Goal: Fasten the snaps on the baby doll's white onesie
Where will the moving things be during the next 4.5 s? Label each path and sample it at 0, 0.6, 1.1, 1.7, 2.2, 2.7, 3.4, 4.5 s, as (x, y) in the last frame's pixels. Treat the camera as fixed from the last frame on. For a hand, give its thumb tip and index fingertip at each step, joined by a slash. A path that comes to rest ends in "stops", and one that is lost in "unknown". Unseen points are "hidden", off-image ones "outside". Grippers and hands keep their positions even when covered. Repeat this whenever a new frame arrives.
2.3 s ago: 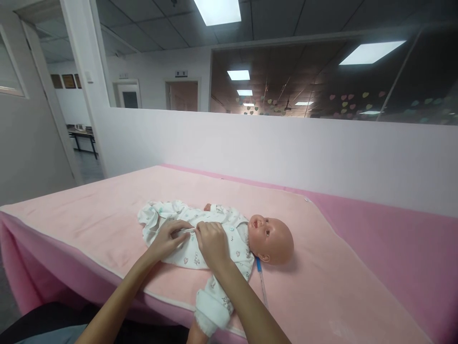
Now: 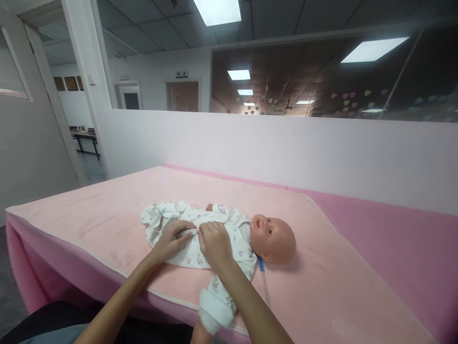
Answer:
thermometer with blue tip: (264, 280) (264, 280) (264, 280) (264, 280) (267, 286) (270, 292) (277, 235) (263, 239)
left hand: (193, 233)/(196, 230) (191, 233)/(192, 234) (191, 232)/(195, 226) (194, 233)/(196, 230) (196, 218)/(198, 213) (238, 214)/(239, 217) stops
right hand: (200, 230)/(201, 232) (200, 230)/(201, 232) (200, 230)/(201, 232) (201, 230)/(201, 233) (246, 271)/(248, 258) (295, 300)/(296, 317) (292, 218)/(314, 247) (283, 214)/(310, 242)

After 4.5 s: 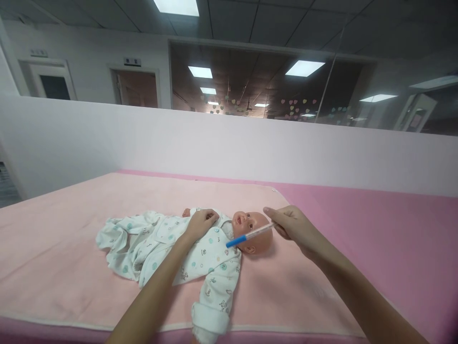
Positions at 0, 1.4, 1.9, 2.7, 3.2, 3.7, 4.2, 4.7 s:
thermometer with blue tip: (250, 235) (279, 236) (257, 267) (245, 259) stops
white patterned baby onesie: (175, 246) (175, 246) (182, 254) stops
left hand: (217, 216)/(219, 220) (218, 216)/(220, 219) (217, 232)/(220, 231) (217, 232)/(215, 235) (216, 228)/(220, 218) (215, 226)/(218, 215) (216, 232)/(220, 221) (212, 227)/(215, 210)
right hand: (265, 209)/(289, 229) (269, 209)/(297, 226) (259, 267)/(266, 285) (229, 233)/(233, 248) (219, 233)/(209, 223) (220, 228)/(215, 222) (220, 231)/(212, 227) (218, 229)/(212, 226)

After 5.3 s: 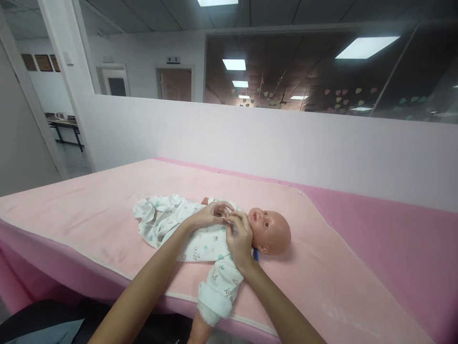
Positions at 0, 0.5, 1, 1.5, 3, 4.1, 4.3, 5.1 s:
left hand: (229, 224)/(235, 211) (229, 220)/(230, 211) (228, 219)/(233, 212) (229, 219)/(235, 211) (230, 217)/(234, 209) (210, 221)/(210, 222) (211, 217)/(211, 220) (211, 226)/(215, 222)

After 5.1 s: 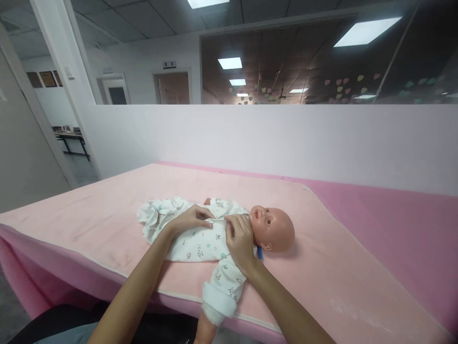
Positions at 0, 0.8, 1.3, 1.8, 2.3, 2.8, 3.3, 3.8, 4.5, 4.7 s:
left hand: (213, 226)/(216, 222) (214, 226)/(213, 223) (214, 226)/(214, 223) (214, 223)/(216, 220) (214, 223)/(215, 222) (214, 223)/(214, 220) (214, 223)/(214, 220) (213, 232)/(217, 223) (195, 232)/(200, 222) (193, 227)/(196, 225)
right hand: (231, 223)/(224, 221) (229, 226)/(221, 221) (229, 225)/(220, 225) (229, 224)/(221, 225) (230, 224)/(221, 225) (229, 224)/(222, 226) (230, 224)/(222, 226) (230, 224)/(224, 229) stops

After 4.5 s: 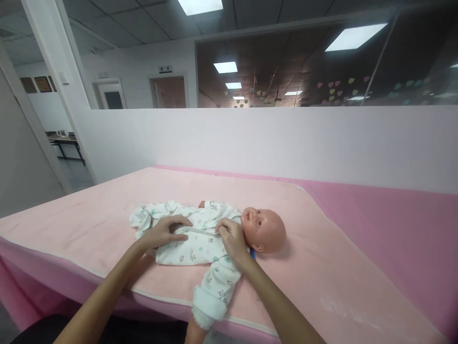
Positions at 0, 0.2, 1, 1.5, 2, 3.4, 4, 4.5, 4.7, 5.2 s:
thermometer with blue tip: (253, 255) (253, 255) (253, 255) (253, 255) (253, 255) (253, 255) (249, 275) hidden hidden hidden
left hand: (188, 235)/(193, 225) (185, 230)/(189, 228) (187, 223)/(190, 227) (189, 229)/(193, 227) (184, 221)/(185, 222) (230, 212)/(233, 215) (223, 217)/(224, 219) (219, 204)/(219, 210) (220, 208)/(218, 213) (224, 200)/(220, 207)
right hand: (221, 228)/(217, 234) (221, 227)/(217, 233) (221, 227)/(216, 231) (221, 228)/(215, 229) (231, 240)/(226, 241) (260, 294)/(257, 285) (274, 297)/(264, 292) (241, 217)/(234, 225) (226, 212)/(221, 214) (231, 228)/(234, 232)

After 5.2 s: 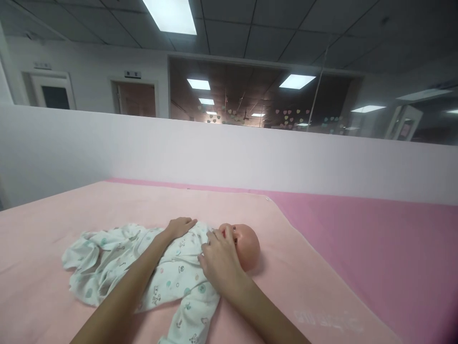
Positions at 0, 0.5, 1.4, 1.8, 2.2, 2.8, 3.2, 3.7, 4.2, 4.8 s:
left hand: (198, 217)/(193, 225) (197, 226)/(191, 231) stops
right hand: (205, 249)/(208, 253) (242, 218)/(235, 226) (244, 219)/(237, 224) (245, 221)/(239, 229) (246, 220)/(241, 219) (245, 221)/(238, 227) (245, 221)/(240, 224) (245, 221)/(240, 226) stops

